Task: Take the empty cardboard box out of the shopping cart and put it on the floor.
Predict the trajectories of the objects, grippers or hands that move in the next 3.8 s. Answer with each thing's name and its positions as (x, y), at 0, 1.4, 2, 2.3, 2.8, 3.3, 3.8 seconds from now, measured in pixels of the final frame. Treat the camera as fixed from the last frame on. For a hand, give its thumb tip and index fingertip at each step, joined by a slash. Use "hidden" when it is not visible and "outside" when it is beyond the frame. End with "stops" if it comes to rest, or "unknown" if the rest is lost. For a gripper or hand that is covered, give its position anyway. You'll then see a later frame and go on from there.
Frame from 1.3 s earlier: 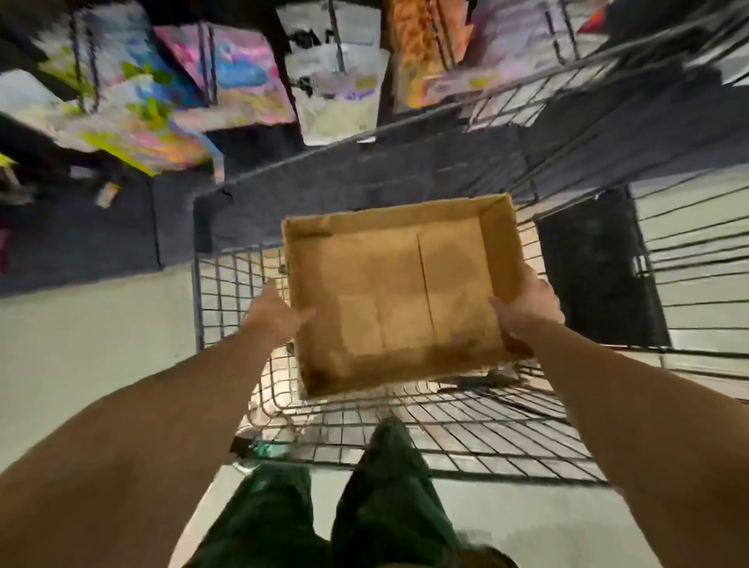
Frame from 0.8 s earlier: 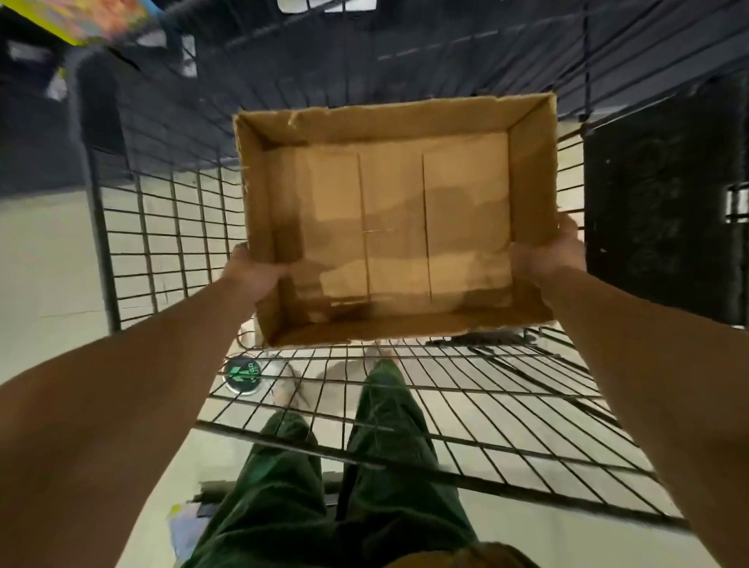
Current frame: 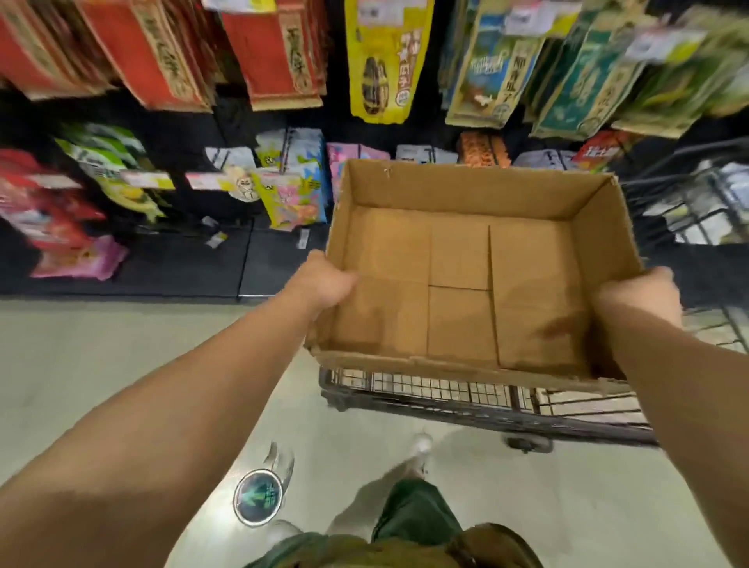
empty brown cardboard box: (474, 279) outside outside outside outside outside outside
right hand: (613, 295)/(635, 285) outside outside outside outside outside outside

